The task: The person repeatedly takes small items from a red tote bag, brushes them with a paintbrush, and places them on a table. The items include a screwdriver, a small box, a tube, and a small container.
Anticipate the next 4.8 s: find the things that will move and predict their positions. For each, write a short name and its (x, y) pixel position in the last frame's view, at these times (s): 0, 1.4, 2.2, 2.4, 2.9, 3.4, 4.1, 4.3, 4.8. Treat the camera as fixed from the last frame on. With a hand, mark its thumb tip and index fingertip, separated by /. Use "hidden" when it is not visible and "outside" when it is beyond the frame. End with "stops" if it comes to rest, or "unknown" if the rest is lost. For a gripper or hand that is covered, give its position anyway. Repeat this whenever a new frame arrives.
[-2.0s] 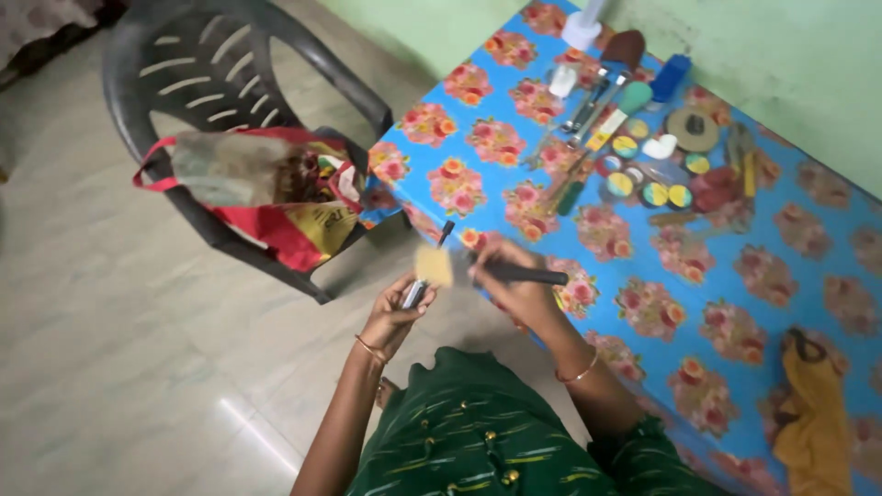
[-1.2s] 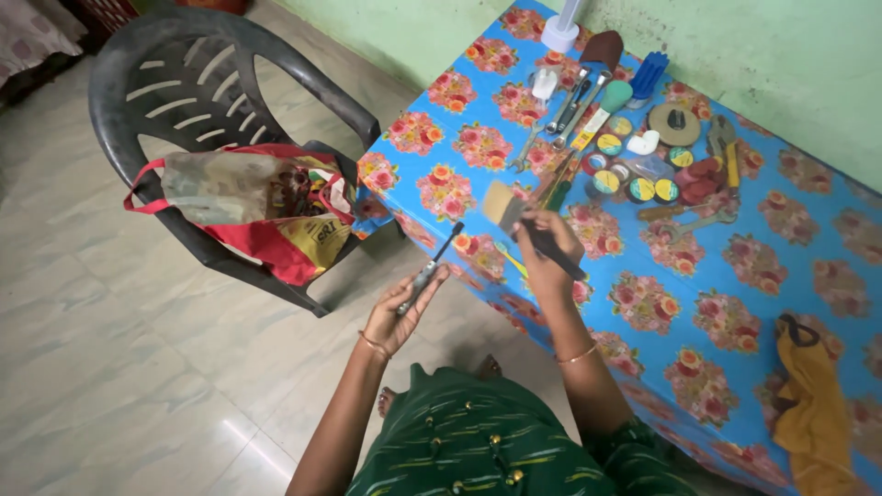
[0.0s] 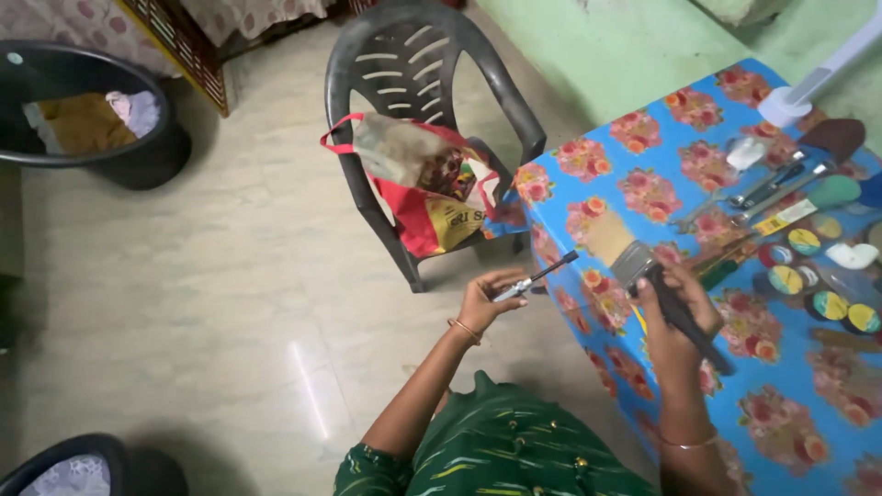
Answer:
black-handled paintbrush: (648, 280) (842, 488) (796, 469) (796, 405) (526, 265) (462, 220) (464, 158) (468, 145) (475, 156)
small screwdriver: (532, 280) (765, 332) outside stops
red tote bag: (425, 182) (425, 182) (425, 182) (425, 182) (425, 182) (401, 191) (436, 219) (451, 212) (427, 220)
left hand: (523, 305)/(521, 271) (690, 340)/(707, 330) (739, 383)/(773, 366) (605, 350)/(626, 337) (458, 329)/(458, 300) (403, 275)/(403, 250) (450, 273)/(452, 274) (465, 235)/(467, 237) (480, 230)/(478, 230)
right hand: (628, 290)/(635, 273) (843, 488)/(862, 492) (796, 464)/(805, 453) (796, 403)/(798, 391) (523, 269)/(526, 250) (454, 225)/(456, 205) (456, 158)/(458, 144) (466, 149)/(465, 131) (467, 201)/(467, 180)

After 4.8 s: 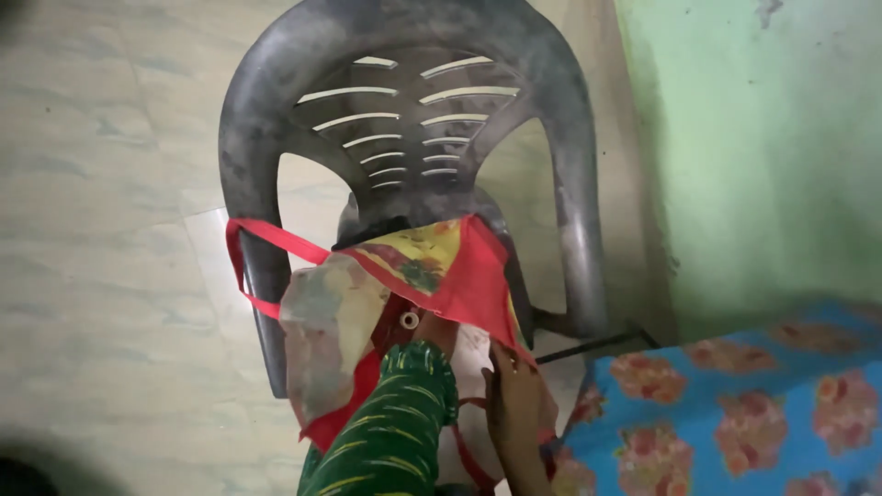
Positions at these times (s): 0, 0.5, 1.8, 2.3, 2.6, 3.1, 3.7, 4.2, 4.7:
black-handled paintbrush: (529, 346) (547, 424) outside outside outside outside outside outside (409, 449)
small cream jar with green lid: hidden (456, 284) (487, 308) (472, 302) (471, 321) (429, 362) (388, 403) (388, 403) (377, 389)
red tote bag: (411, 324) (412, 360) (419, 443) stops
left hand: (478, 315)/(473, 304) (449, 374)/(445, 350) outside outside outside outside outside (358, 442)/(352, 425) (374, 410)/(379, 390)
right hand: (486, 375)/(496, 339) (546, 438)/(561, 411) outside outside outside outside outside outside (412, 458)/(420, 442)

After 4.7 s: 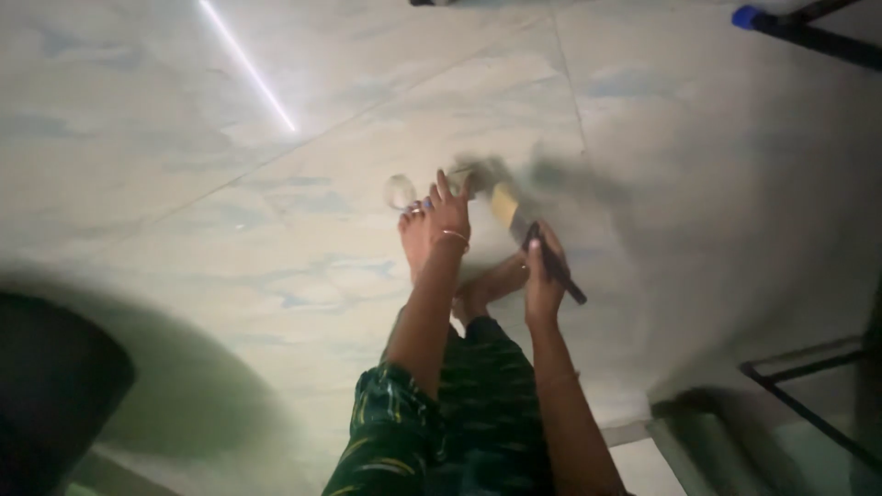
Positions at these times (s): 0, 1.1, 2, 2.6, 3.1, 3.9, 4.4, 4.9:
black-handled paintbrush: (531, 237) outside hidden hidden hidden hidden hidden hidden
small cream jar with green lid: (462, 180) (813, 443) outside outside outside (814, 378) outside (871, 344)
left hand: (463, 206)/(465, 177) outside unknown

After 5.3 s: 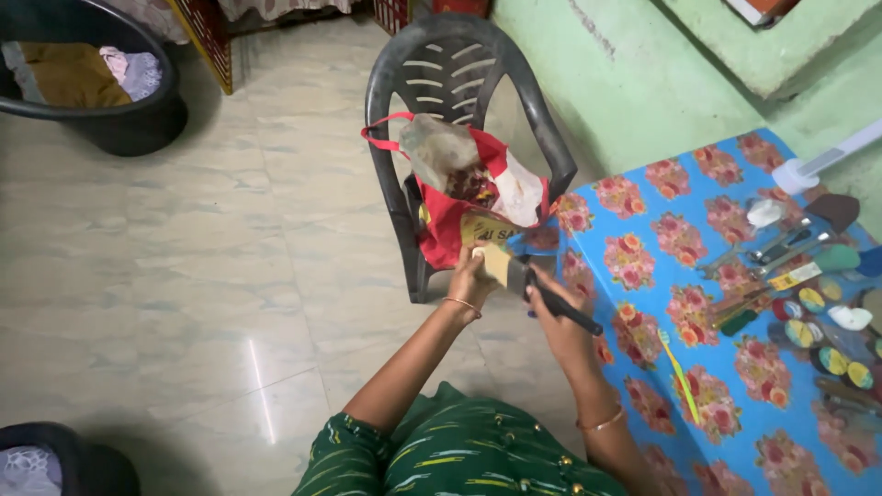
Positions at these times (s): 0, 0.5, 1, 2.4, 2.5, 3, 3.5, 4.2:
black-handled paintbrush: (531, 284) (532, 290) (544, 280) (580, 280) (588, 274) (581, 299) (629, 331) (802, 416)
small cream jar with green lid: (484, 262) (475, 249) (463, 266) (499, 256) (497, 256) (498, 264) (571, 291) (730, 315)
left hand: (481, 252)/(486, 243) (452, 238)/(488, 237) (466, 246)/(491, 257) (484, 246)/(504, 255) (482, 247)/(504, 253) (477, 253)/(501, 261) (548, 281)/(569, 285) (692, 349)/(697, 314)
right hand: (537, 291)/(542, 269) (529, 297)/(532, 273) (560, 282)/(564, 265) (581, 279)/(586, 267) (583, 275)/(588, 262) (584, 297)/(590, 287) (648, 332)/(649, 322) (819, 423)/(816, 415)

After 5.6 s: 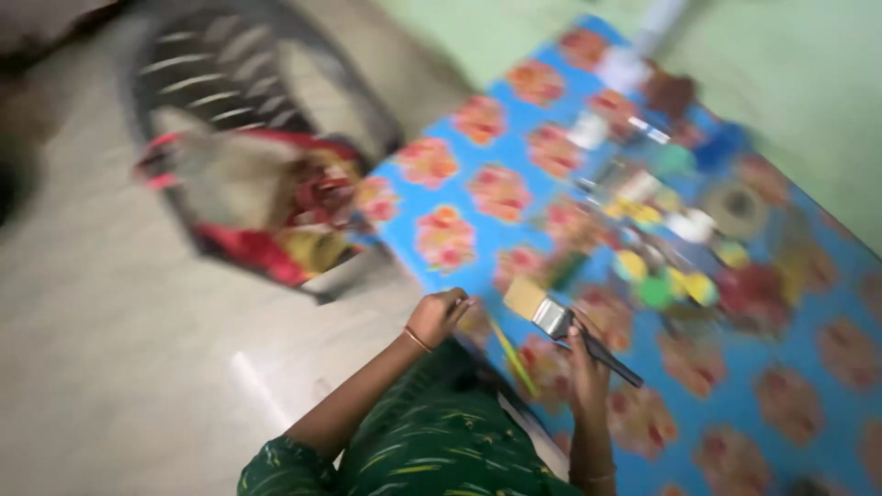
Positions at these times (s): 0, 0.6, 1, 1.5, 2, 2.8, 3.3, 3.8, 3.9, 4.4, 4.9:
black-handled paintbrush: (562, 327) (296, 240) (307, 220) (305, 173) (289, 149) (303, 168) (288, 185) hidden hidden hidden hidden
red tote bag: (262, 200) (252, 210) (280, 209) (300, 245) (302, 231) (292, 222) (299, 232) (313, 244) (312, 241) (303, 227) (303, 233)
small yellow packet: hidden hidden hidden hidden hidden hidden hidden (304, 219) (304, 214) (300, 194) (299, 194)
left hand: (470, 305)/(466, 303) (274, 279)/(264, 241) (295, 280)/(299, 280) (308, 227)/(297, 221) (309, 225)/(309, 223) (294, 221)/(276, 211) (298, 226)/(280, 206) (293, 222)/(283, 204) (294, 217)/(279, 199) (300, 210)/(295, 202) (296, 220)/(293, 205)
right hand: (576, 331)/(574, 313) (298, 248)/(301, 225) (300, 226)/(296, 211) (296, 173)/(297, 162) (284, 152)/(275, 136) (294, 168)/(295, 158) (287, 185)/(285, 179) (316, 207)/(311, 203) (317, 200)/(316, 195) (303, 182)/(300, 168) (304, 190)/(308, 180)

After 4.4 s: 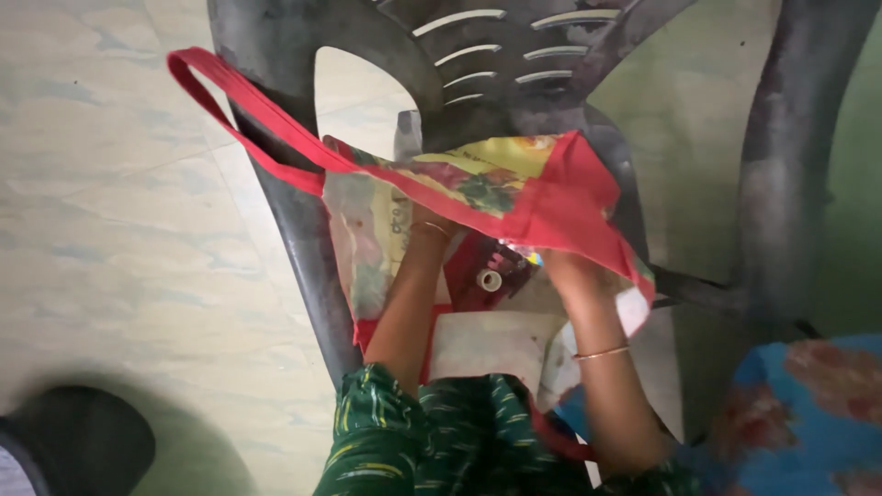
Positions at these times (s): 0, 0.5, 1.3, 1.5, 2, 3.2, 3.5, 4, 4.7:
black-handled paintbrush: hidden hidden (557, 222) (564, 220) hidden outside outside outside outside
red tote bag: (482, 255) (473, 255) (470, 258) (467, 258) (501, 278) (459, 287) (473, 284) stops
small yellow packet: (524, 252) (513, 232) (529, 216) (535, 216) hidden (623, 436) (565, 486) hidden hidden
left hand: (469, 191)/(463, 170) (457, 202)/(457, 171) (462, 214)/(440, 172) (468, 221)/(440, 178) (398, 305)/(379, 285) (455, 359)/(434, 313) outside/(620, 473) (449, 390)/(448, 369) (437, 375)/(414, 353)
right hand: (533, 225)/(538, 197) (524, 230)/(536, 212) (543, 227)/(561, 193) (551, 228)/(574, 196) (593, 277)/(612, 252) (618, 470)/(621, 438) outside outside outside

